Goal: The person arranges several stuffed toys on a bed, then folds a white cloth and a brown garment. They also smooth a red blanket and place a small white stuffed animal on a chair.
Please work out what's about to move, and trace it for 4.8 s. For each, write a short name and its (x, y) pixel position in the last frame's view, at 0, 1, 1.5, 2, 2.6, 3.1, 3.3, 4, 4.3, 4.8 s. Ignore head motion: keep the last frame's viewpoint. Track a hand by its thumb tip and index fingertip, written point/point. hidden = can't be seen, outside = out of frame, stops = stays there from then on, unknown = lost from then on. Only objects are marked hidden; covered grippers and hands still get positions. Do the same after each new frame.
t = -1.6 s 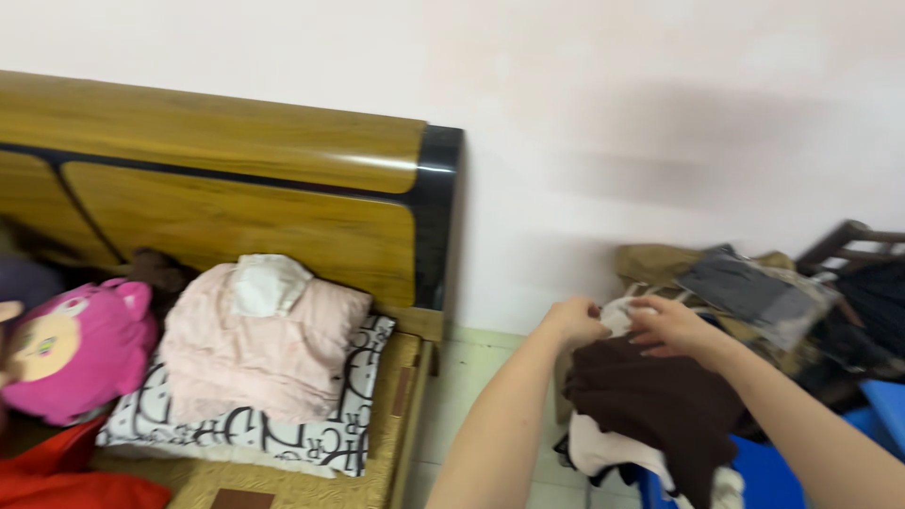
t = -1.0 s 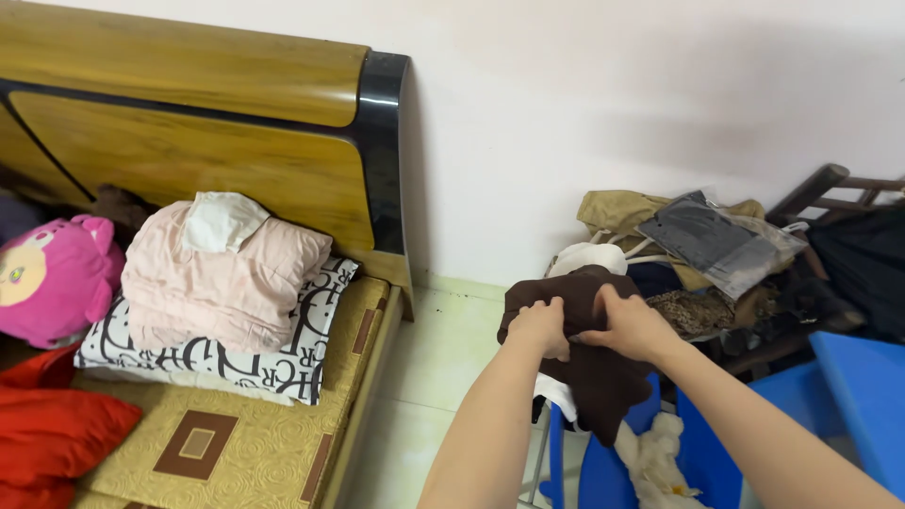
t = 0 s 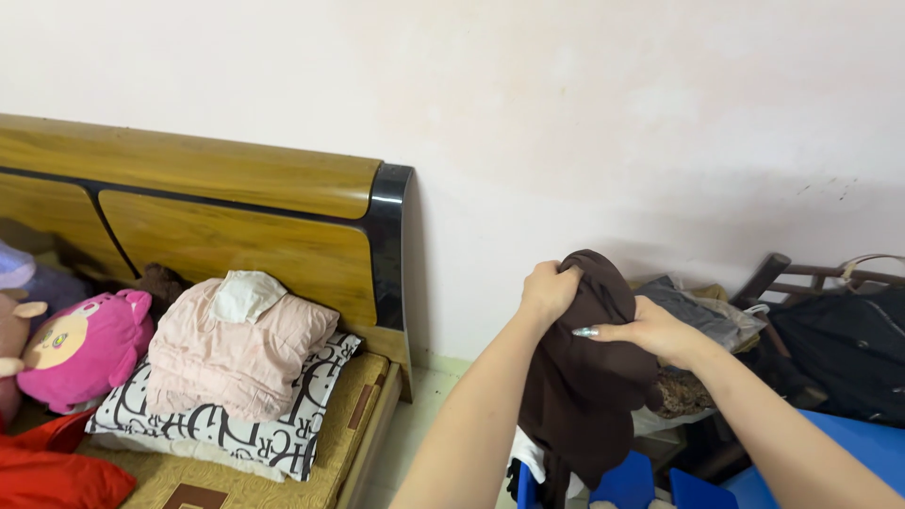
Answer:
dark brown garment: (587, 370) (555, 315) (458, 347) (304, 410) (319, 373) (294, 393) (300, 415) (197, 398) (226, 412) (284, 400)
left hand: (576, 272)/(575, 278) (501, 260)/(503, 266) (466, 333)/(457, 320) (277, 319)/(291, 305) (213, 383)/(223, 384) (278, 353)/(254, 299) (268, 320)/(269, 309) (81, 318)/(134, 337) (134, 315)/(91, 339) (245, 329)/(240, 316)
right hand: (579, 337)/(584, 317) (587, 183)/(584, 184) (484, 182)/(504, 186) (379, 288)/(354, 368) (297, 266)/(323, 270) (183, 258)/(224, 267) (203, 283)/(271, 274) (241, 379)/(251, 348) (250, 295)/(253, 288) (264, 236)/(291, 229)

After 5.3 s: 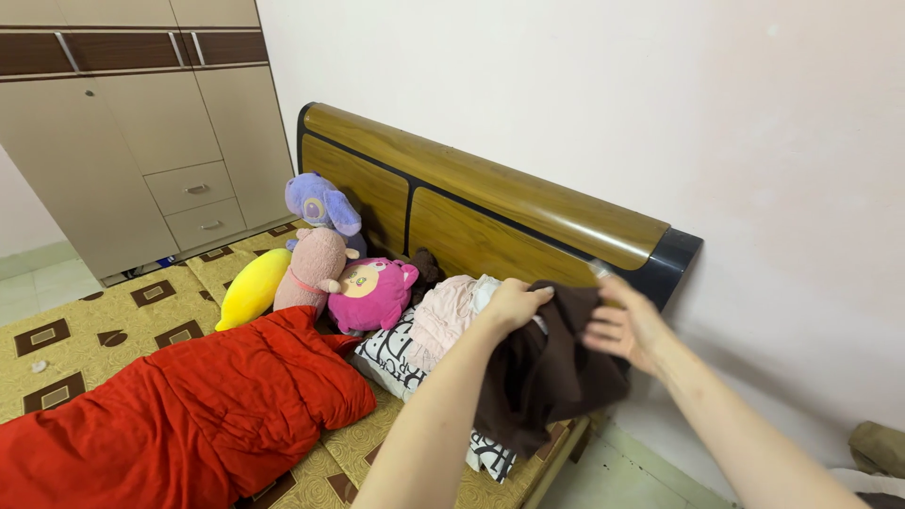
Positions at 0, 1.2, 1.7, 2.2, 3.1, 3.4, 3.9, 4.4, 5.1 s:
dark brown garment: (549, 365) (504, 383) (519, 346) (506, 363) (525, 373) (541, 359) (544, 355) (533, 353) (540, 351)
left hand: (552, 293)/(544, 300) (519, 269)/(500, 287) (495, 270)/(480, 287) (454, 284)/(459, 281) (494, 313)/(506, 289) (546, 386)/(512, 293) (564, 280)/(546, 274) (542, 251)/(529, 257) (539, 208)/(531, 250)
right hand: (601, 274)/(602, 291) (526, 362)/(531, 355) (579, 278)/(579, 274) (591, 248)/(594, 237) (550, 275)/(551, 254) (554, 238)/(563, 234) (559, 240)/(569, 238) (557, 228)/(565, 237) (565, 285)/(564, 265)

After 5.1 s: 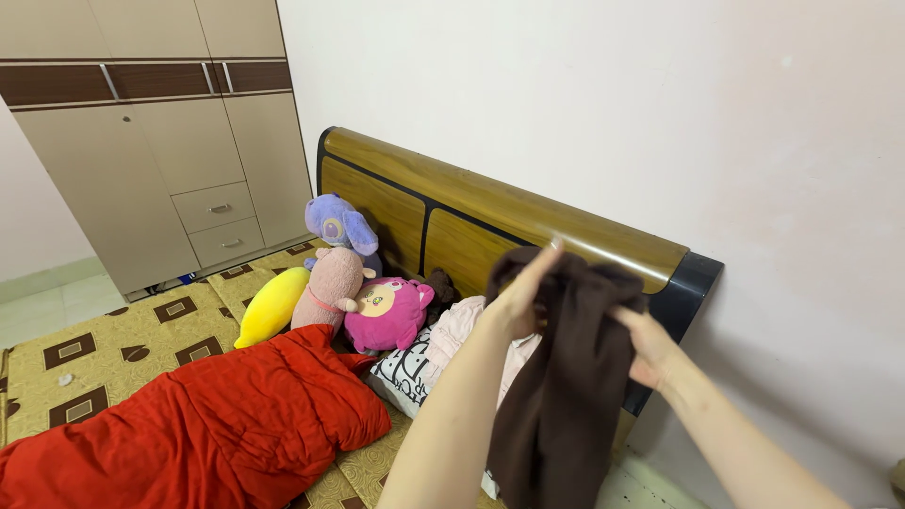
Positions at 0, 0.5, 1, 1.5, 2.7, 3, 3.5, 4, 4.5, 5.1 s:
dark brown garment: (566, 375) (570, 388) (563, 382) (580, 399) (556, 414) (541, 402) (557, 409) (583, 389) (588, 371) (599, 369)
left hand: (568, 229)/(556, 270) (548, 272)/(539, 299) (483, 279)/(483, 287) (468, 306)/(449, 285) (505, 330)/(520, 340) (545, 317)/(569, 316) (568, 280)/(561, 271) (602, 332)/(590, 294) (574, 289)/(560, 292) (589, 300)/(568, 296)
right hand: (591, 306)/(589, 286) (599, 302)/(612, 310) (645, 318)/(667, 316) (621, 352)/(632, 328) (639, 339)/(605, 347) (598, 324)/(572, 331) (586, 319)/(570, 315) (618, 282)/(625, 276) (620, 282)/(595, 291) (609, 333)/(611, 316)

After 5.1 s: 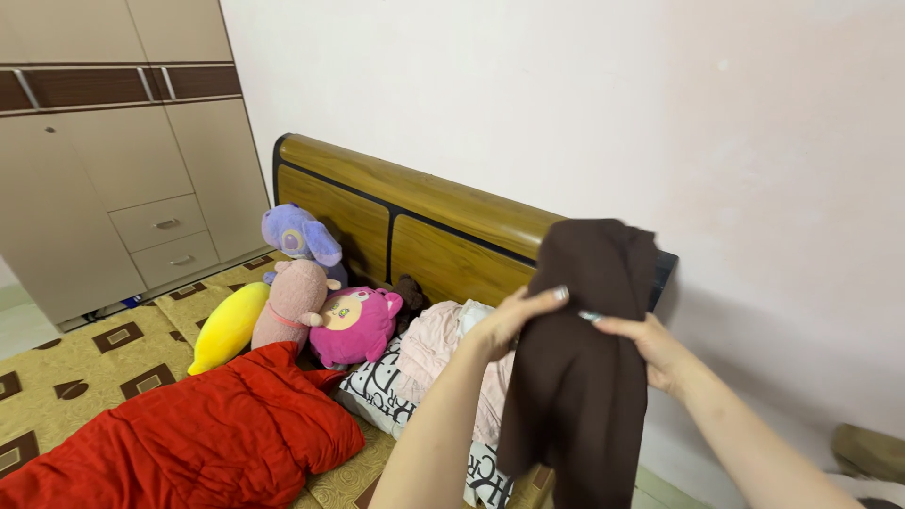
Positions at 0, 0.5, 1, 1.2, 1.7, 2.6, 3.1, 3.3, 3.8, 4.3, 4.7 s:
dark brown garment: (583, 361) (691, 376) (819, 473) (848, 500) outside outside outside outside stops
gray-brown ruched garment: hidden (891, 501) (891, 501) (891, 501) (891, 501) (891, 501) (891, 501) (891, 501) outside outside outside
left hand: (570, 293)/(548, 290) (664, 368)/(649, 353) (777, 446)/(771, 444) (793, 468)/(794, 466) outside/(830, 502) outside/(833, 498) outside outside outside outside outside
right hand: (590, 324)/(590, 307) (743, 321)/(734, 313) outside outside outside outside outside outside outside outside outside

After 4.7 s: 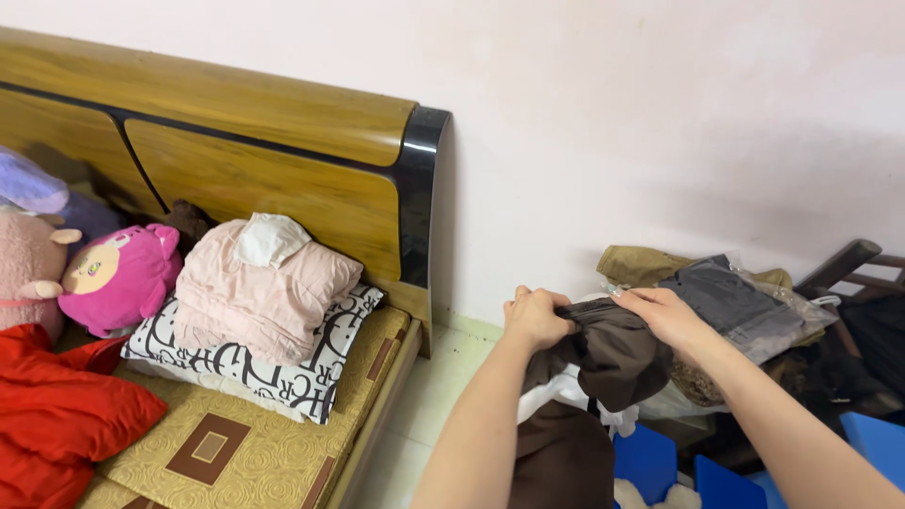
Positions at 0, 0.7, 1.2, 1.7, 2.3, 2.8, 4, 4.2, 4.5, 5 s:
gray-brown ruched garment: (605, 351) (577, 363) (566, 337) (579, 294) (574, 291) (558, 296) (557, 417) (591, 411) stops
white strappy top: (589, 384) (589, 384) (589, 384) (589, 384) (589, 384) (589, 384) (589, 384) (589, 384) (589, 384) (673, 256)
left hand: (570, 322)/(574, 317) (557, 303)/(551, 300) (524, 261)/(513, 260) (536, 221)/(535, 225) (609, 240)/(582, 214) (548, 257)/(542, 248) (621, 446)/(628, 420) (623, 392)/(623, 372) (623, 350)/(631, 320) (619, 333)/(622, 303)
right hand: (599, 296)/(598, 304) (608, 304)/(601, 302) (600, 295)/(613, 312) (610, 259)/(613, 263) (611, 181)/(598, 221) (587, 251)/(597, 251) (628, 476)/(628, 455) (652, 425)/(657, 412) (657, 366)/(675, 357) (626, 337)/(657, 311)

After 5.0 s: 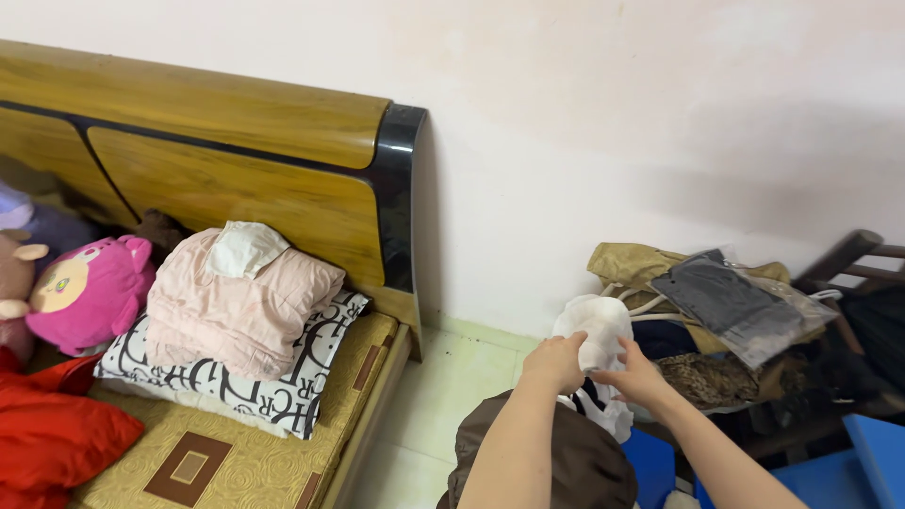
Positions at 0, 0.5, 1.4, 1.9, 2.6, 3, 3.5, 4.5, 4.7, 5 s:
white strappy top: (595, 336) (589, 347) (570, 303) (509, 305) (463, 438) outside (305, 490) outside outside (156, 505)
left hand: (577, 374)/(582, 337) (579, 386)/(582, 338) (534, 253)/(540, 245) (478, 213)/(482, 230) (402, 305)/(400, 300) (429, 269)/(422, 254) (430, 278)/(421, 254) (338, 154)/(388, 138) (333, 155)/(373, 139) (339, 163)/(378, 146)
right hand: (587, 375)/(622, 340) (602, 356)/(605, 352) (566, 308)/(591, 268) (556, 320)/(547, 329) (547, 264)/(538, 278) (476, 244)/(445, 252) (426, 228)/(435, 213) (437, 332)/(452, 293) (472, 332)/(468, 339) (484, 287)/(479, 288)

